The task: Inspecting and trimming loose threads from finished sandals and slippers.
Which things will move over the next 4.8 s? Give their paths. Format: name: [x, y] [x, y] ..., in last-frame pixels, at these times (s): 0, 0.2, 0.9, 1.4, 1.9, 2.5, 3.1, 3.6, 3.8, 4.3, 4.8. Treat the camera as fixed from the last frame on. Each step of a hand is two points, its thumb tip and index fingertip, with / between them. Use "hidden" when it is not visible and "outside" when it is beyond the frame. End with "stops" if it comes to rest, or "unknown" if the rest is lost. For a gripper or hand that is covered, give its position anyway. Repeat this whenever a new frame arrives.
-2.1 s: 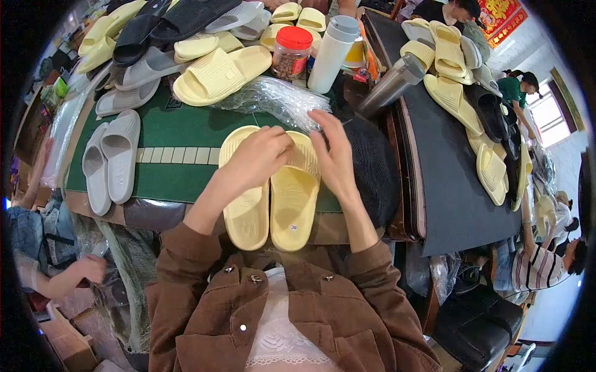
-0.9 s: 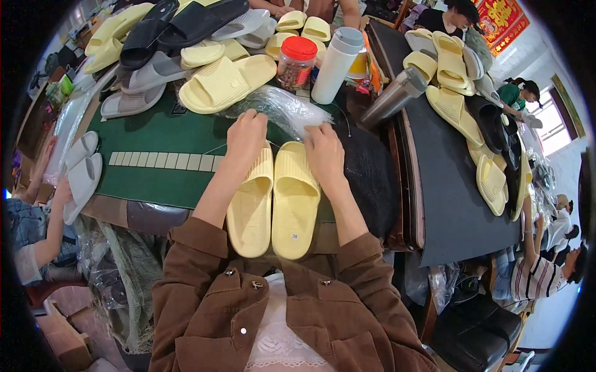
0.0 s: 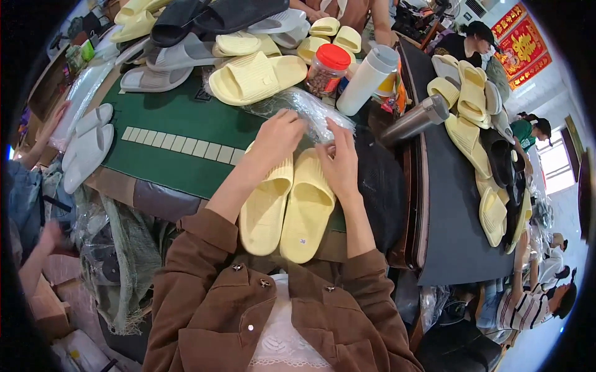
thin clear plastic loop tie: [328, 145] [327, 139] [357, 162] [337, 217] [304, 271] [305, 235] [290, 209] [290, 195] [290, 196] [271, 127] [293, 144]
left hand: [307, 132]/[308, 128] [302, 133]/[307, 126] [305, 136]/[318, 124] [284, 219]/[306, 198] [270, 262]/[287, 245] [261, 248]/[276, 228] [287, 216]/[271, 175] [292, 206]/[282, 176] [292, 205]/[281, 181] [296, 196]/[279, 184] [296, 196]/[281, 183]
right hand: [321, 143]/[323, 130] [331, 139]/[323, 132] [369, 159]/[355, 155] [344, 201]/[346, 188] [329, 250]/[328, 240] [329, 228]/[328, 222] [298, 209]/[301, 191] [299, 199]/[304, 194] [296, 201]/[301, 189] [317, 192]/[318, 184] [305, 141]/[305, 144]

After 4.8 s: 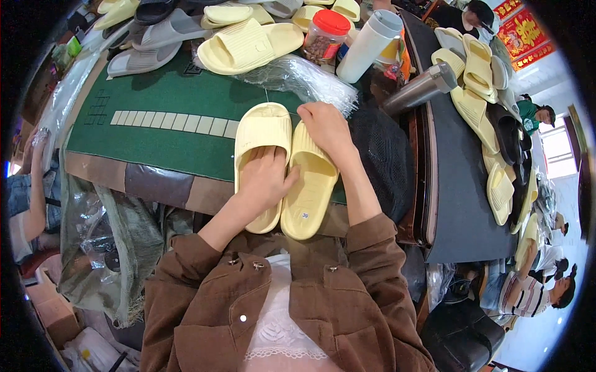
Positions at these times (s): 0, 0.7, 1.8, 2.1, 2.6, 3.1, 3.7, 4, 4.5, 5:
pale yellow slipper (left foot): [263, 163] [259, 162] [271, 173] stops
thin clear plastic loop tie: [291, 113] [260, 99] [298, 96] [299, 93] [300, 99] [296, 96] [300, 100] [294, 97] stops
left hand: [296, 168]/[279, 155] [295, 169]/[274, 160] [289, 106]/[294, 93] [292, 94]/[293, 87] [289, 103]/[292, 98] stops
right hand: [303, 110]/[304, 113] [260, 100]/[264, 100] [303, 97]/[305, 91] [302, 98]/[305, 94] [308, 97]/[304, 88] [300, 99]/[295, 89] [309, 97]/[307, 84] [299, 100]/[295, 87] [298, 101]/[296, 85] [293, 100]/[289, 88]

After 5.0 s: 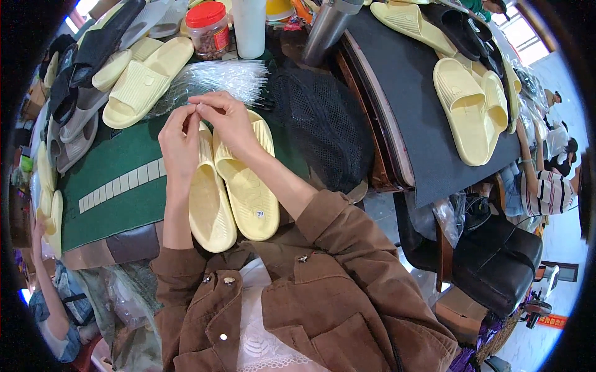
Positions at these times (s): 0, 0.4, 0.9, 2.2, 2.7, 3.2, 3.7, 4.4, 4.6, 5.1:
thin clear plastic loop tie: [197, 106] [203, 105] [195, 105] [210, 120] [209, 120] [211, 118] [200, 105] stops
left hand: [195, 113]/[196, 107] [197, 113]/[197, 107] [194, 112]/[194, 107] [203, 115]/[206, 112] [201, 114]/[206, 112] [203, 114]/[207, 112] [203, 115]/[204, 110] [198, 117]/[199, 109] stops
right hand: [199, 109]/[191, 101] [206, 101]/[199, 95] [199, 107]/[192, 105] [297, 111]/[306, 86] [297, 112]/[305, 87] [257, 118]/[262, 95] [198, 100]/[198, 96] [202, 103]/[197, 103] stops

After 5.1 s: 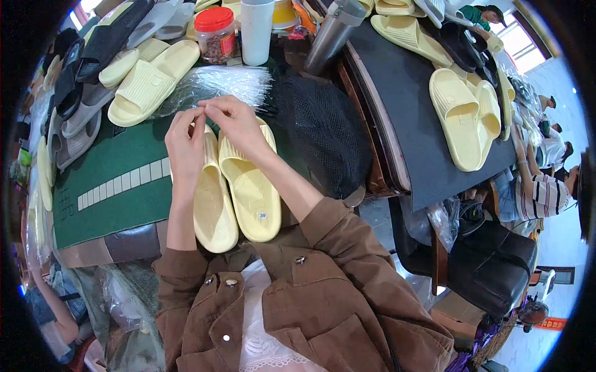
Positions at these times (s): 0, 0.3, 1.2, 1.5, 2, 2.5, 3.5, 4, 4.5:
pale yellow slipper (left foot): [212, 193] [212, 193] [213, 191] [214, 189] [215, 190] [213, 189] [209, 192] [200, 187] [94, 204]
pale yellow slipper (right foot): [250, 183] [250, 183] [250, 183] [250, 183] [250, 183] [250, 183] [250, 183] [253, 176] [123, 189]
pale yellow slipper (left foot): [455, 119] [455, 119] [455, 119] [455, 119] [455, 119] [452, 116] [412, 125] stops
pale yellow slipper (right foot): [488, 116] [488, 116] [488, 116] [488, 116] [488, 116] [489, 106] [440, 100] stops
thin clear plastic loop tie: [203, 110] [204, 108] [215, 119] [218, 122] hidden hidden hidden hidden hidden
left hand: [202, 114]/[202, 108] [201, 115]/[200, 109] [202, 118]/[201, 104] [203, 118]/[203, 104] [206, 119]/[207, 107] [208, 119]/[208, 108] [211, 166]/[216, 153] [245, 193]/[235, 172] [109, 199]/[107, 189]
right hand: [209, 108]/[204, 102] [208, 107]/[201, 100] [236, 95]/[222, 109] [339, 124]/[305, 135] [483, 121]/[487, 114] [471, 109]/[478, 99] [436, 117]/[434, 95] [438, 116]/[435, 98] [440, 112]/[436, 98]

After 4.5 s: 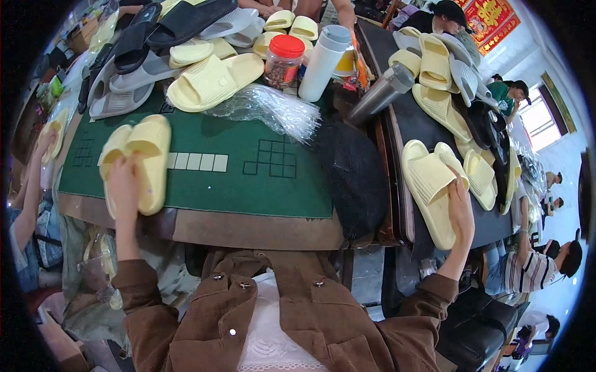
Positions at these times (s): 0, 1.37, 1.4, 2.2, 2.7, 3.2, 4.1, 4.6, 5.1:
pale yellow slipper (left foot): [116, 166] [95, 172] stops
pale yellow slipper (right foot): [150, 165] [121, 159] stops
pale yellow slipper (left foot): [429, 192] [243, 189] [242, 190] [223, 189] [224, 189] [225, 189] [238, 191] stops
pale yellow slipper (right foot): [453, 169] [282, 160] [281, 160] [268, 187] [283, 187] stops
thin clear plastic loop tie: hidden hidden hidden hidden [477, 152] [306, 135] [310, 131] [273, 144] [315, 182]
left hand: [133, 167]/[133, 157] [218, 195]/[219, 159] [220, 195]/[222, 160] [212, 183]/[208, 157] [212, 184]/[209, 156] [213, 184]/[211, 157] [231, 172]/[230, 154] [257, 153]/[261, 132] [224, 155]/[230, 147]
right hand: [452, 183]/[452, 170] [268, 178]/[264, 152] [269, 178]/[265, 153] [288, 176]/[289, 160] [451, 106]/[476, 79] [311, 135]/[306, 126] [299, 130]/[293, 126] [282, 149]/[273, 143] [360, 158]/[349, 146]

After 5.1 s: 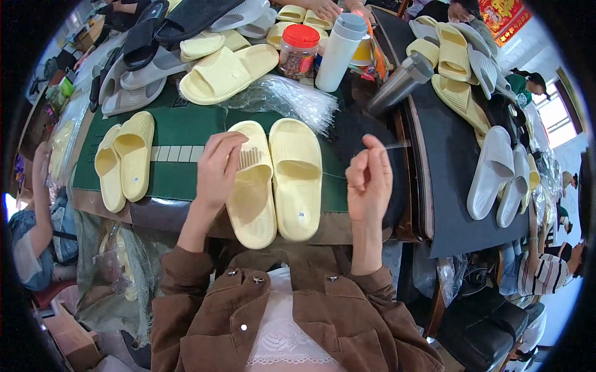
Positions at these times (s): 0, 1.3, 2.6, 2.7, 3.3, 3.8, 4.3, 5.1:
thin clear plastic loop tie: [331, 175] [275, 178] [268, 127] [268, 126] [264, 127] [266, 121] [278, 121] [284, 109]
left hand: [238, 148]/[244, 140] [290, 195]/[263, 167] [286, 174]/[267, 161] [285, 173]/[266, 159] [296, 179]/[275, 174] [294, 182]/[275, 178] [268, 176]/[269, 161] [278, 112]/[279, 113]
right hand: [376, 150]/[365, 138] [288, 175]/[289, 165] [276, 122]/[281, 120] [274, 122]/[278, 121] [264, 120]/[272, 121] [268, 116]/[274, 117] [282, 108]/[289, 112] [289, 107]/[290, 105]

